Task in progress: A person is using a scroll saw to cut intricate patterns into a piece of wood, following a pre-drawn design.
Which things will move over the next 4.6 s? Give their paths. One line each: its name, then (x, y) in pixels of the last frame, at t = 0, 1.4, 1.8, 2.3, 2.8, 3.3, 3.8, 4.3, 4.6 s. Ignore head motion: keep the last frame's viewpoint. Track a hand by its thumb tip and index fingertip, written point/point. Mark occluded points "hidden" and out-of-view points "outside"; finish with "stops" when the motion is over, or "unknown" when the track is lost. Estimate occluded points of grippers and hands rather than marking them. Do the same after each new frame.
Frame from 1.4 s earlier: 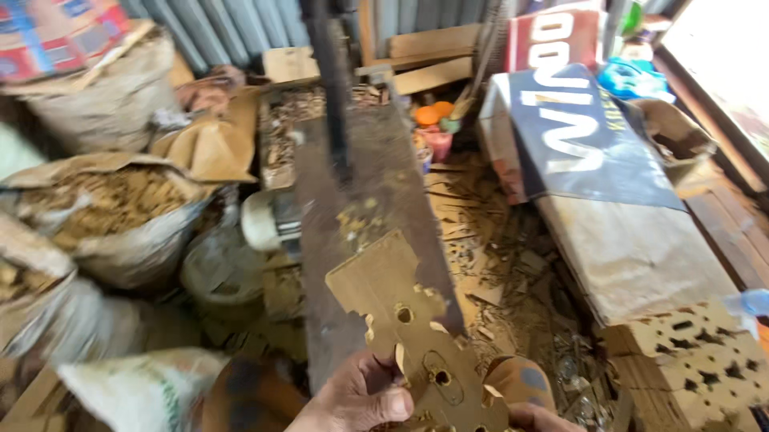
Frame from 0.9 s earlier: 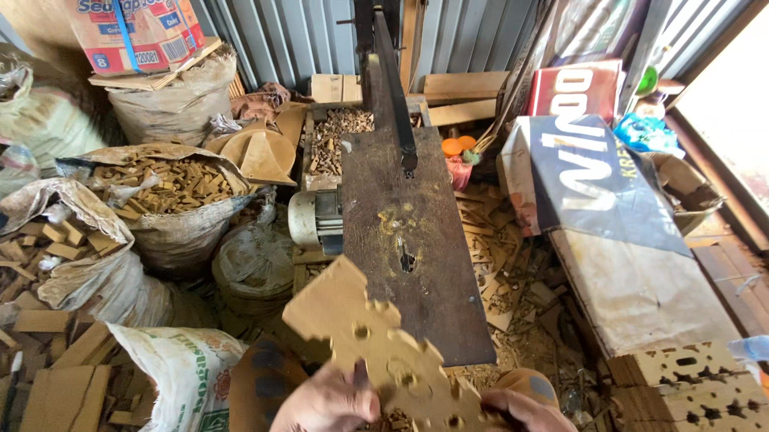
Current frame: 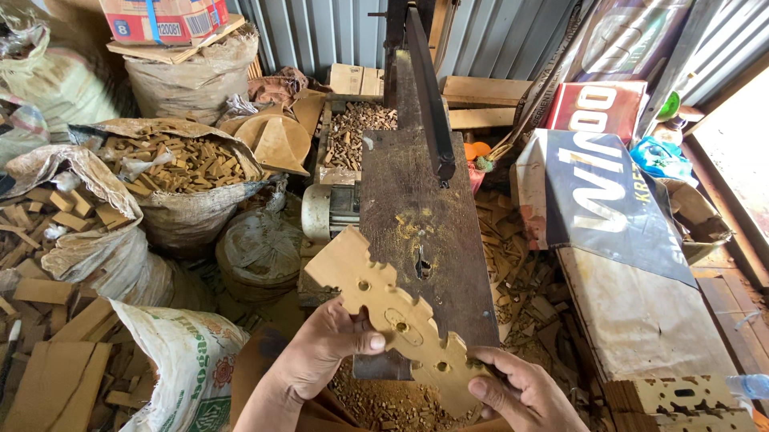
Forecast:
patterned wooden board with holes: (400, 324) (426, 269) (420, 268) (428, 264) (416, 253) (417, 256) (423, 249) (424, 268) (420, 274)
left hand: (384, 343)/(388, 296) (377, 266)/(359, 239) (394, 164)/(391, 134) (532, 121)/(505, 160) (517, 151)/(486, 187) (507, 175)/(484, 194) (513, 172)/(493, 190) (385, 247)/(385, 238) (404, 326)/(396, 316)
right hand: (474, 386)/(461, 359) (463, 313)/(454, 306) (473, 322)/(491, 291) (421, 268)/(435, 247) (429, 273)/(432, 229) (436, 270)/(436, 248) (438, 261)/(437, 251) (483, 285)/(487, 267) (447, 231)/(434, 218)

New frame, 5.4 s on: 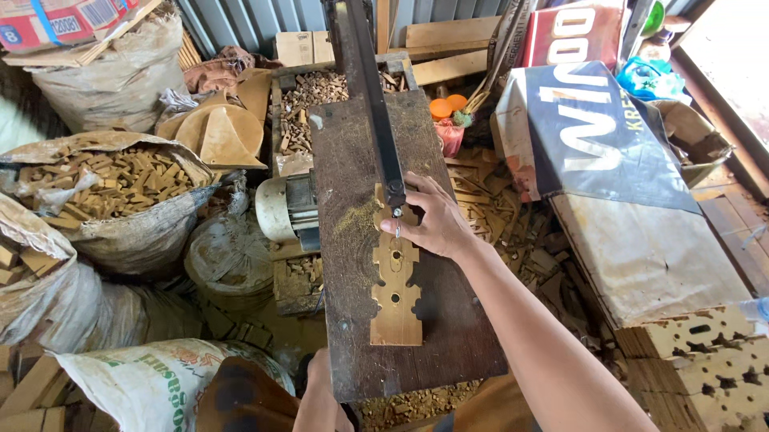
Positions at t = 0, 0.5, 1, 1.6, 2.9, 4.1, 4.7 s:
left hand: (331, 384)/(334, 387) (291, 336)/(279, 324) (389, 350)/(382, 326) (392, 346)/(384, 326) (422, 340)/(408, 322) (430, 331)/(415, 317) (448, 318)/(424, 305)
right hand: (379, 231)/(388, 200) (381, 230)/(383, 216) (386, 227)/(389, 194) (385, 226)/(387, 195) (375, 232)/(362, 196) (367, 229)/(353, 197) (375, 218)/(369, 193)

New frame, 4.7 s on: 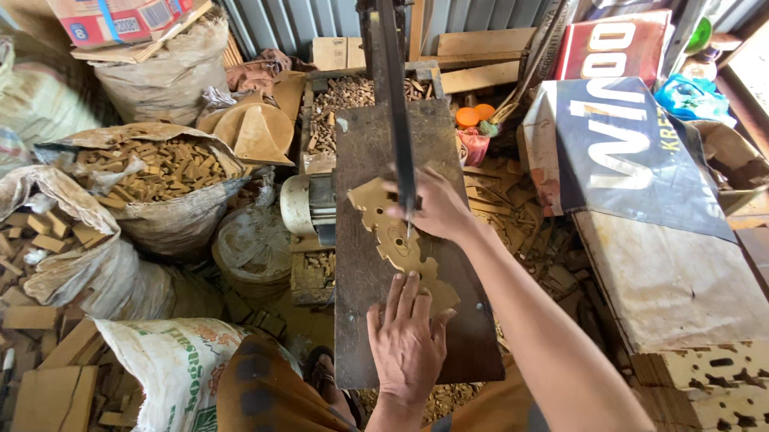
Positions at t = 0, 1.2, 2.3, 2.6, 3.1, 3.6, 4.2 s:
patterned wooden board with holes: (401, 247) (397, 246) (389, 253) (388, 254) (391, 260) (396, 265) (401, 268)
left hand: (450, 314)/(428, 301) (321, 253)/(344, 221) (320, 291)/(337, 280) (321, 311)/(336, 293) (344, 331)/(349, 311) (370, 354)/(372, 328) (407, 360)/(399, 336)
right hand: (389, 214)/(385, 190) (437, 308)/(440, 271) (452, 267)/(438, 244) (457, 261)/(430, 238) (438, 235)/(423, 223) (424, 224)/(413, 219) (416, 217)/(402, 211)

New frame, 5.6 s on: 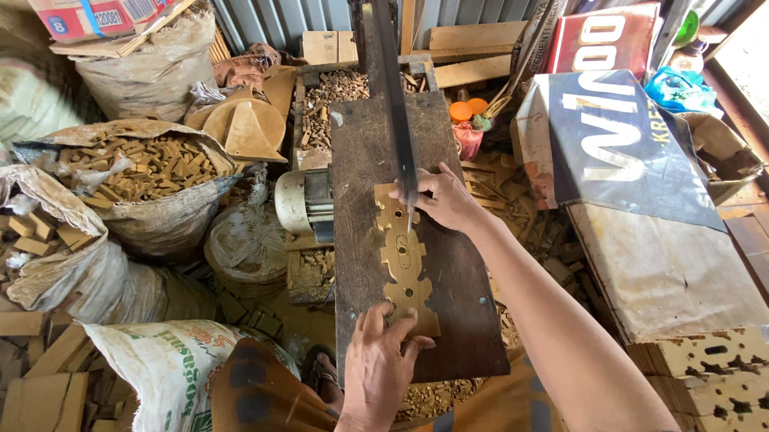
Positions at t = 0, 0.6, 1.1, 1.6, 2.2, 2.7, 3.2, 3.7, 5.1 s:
patterned wooden board with holes: (404, 257) (402, 252) (402, 249) (401, 245) (399, 244) (398, 243) (396, 243) (394, 242) (387, 255)
left hand: (430, 347)/(416, 324) (431, 341)/(416, 320) (427, 334)/(415, 316) (429, 330)/(414, 310) (443, 324)/(423, 302) (453, 317)/(430, 297) (409, 315)/(410, 332) (322, 235)/(358, 209) (333, 309)/(341, 274)
right hand: (404, 205)/(392, 201) (403, 202)/(389, 198) (406, 197)/(389, 197) (403, 194)/(387, 193) (385, 190)/(374, 193) (394, 194)/(382, 185) (426, 311)/(426, 279) (428, 311)/(427, 275) (438, 254)/(430, 241)

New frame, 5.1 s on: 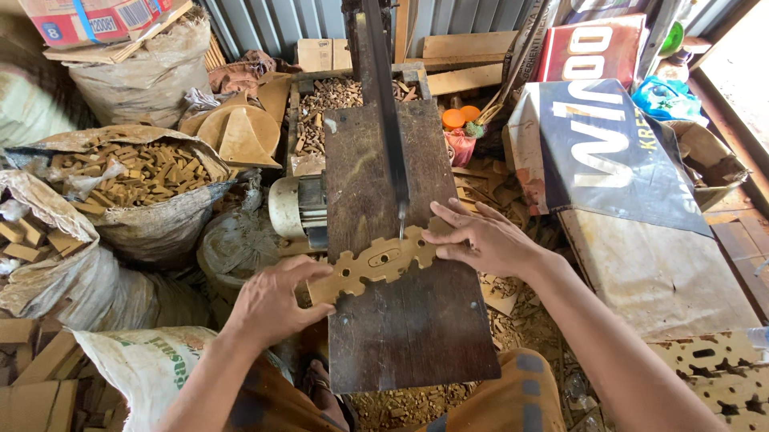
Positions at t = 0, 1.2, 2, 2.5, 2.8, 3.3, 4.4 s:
patterned wooden board with holes: (382, 260) (390, 267) (396, 269) (397, 269) (398, 268) (399, 265) (397, 259)
left hand: (329, 314)/(336, 279) (349, 350)/(355, 322) (394, 358)/(380, 328) (404, 356)/(390, 325) (406, 355)/(392, 326) (409, 352)/(394, 321) (406, 346)/(395, 318)
right hand: (432, 259)/(424, 247) (423, 228)/(414, 217) (407, 216)/(397, 215) (402, 217)/(388, 215) (398, 213)/(388, 213) stops

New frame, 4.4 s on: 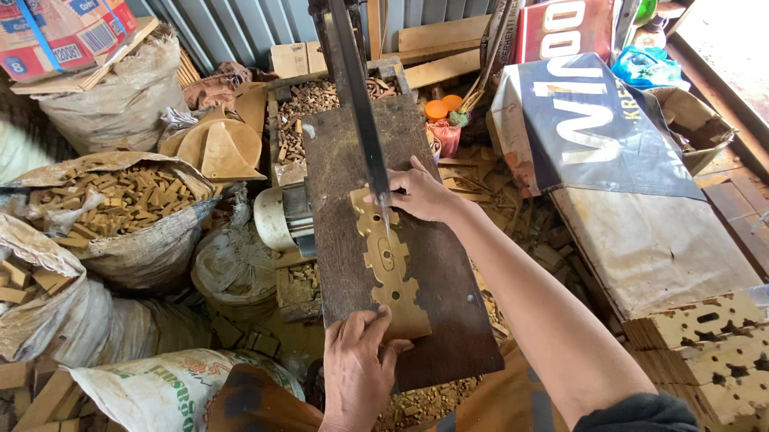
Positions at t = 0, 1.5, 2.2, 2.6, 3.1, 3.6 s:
left hand: (405, 347)/(391, 320) (412, 350)/(393, 320) (404, 339)/(387, 313) (406, 336)/(387, 309) (412, 345)/(385, 314) (350, 353)/(353, 353)
right hand: (382, 208)/(372, 211) (383, 210)/(369, 208) (386, 203)/(371, 207) (386, 202)/(369, 202) (376, 217)/(371, 209) (372, 185)/(374, 179)

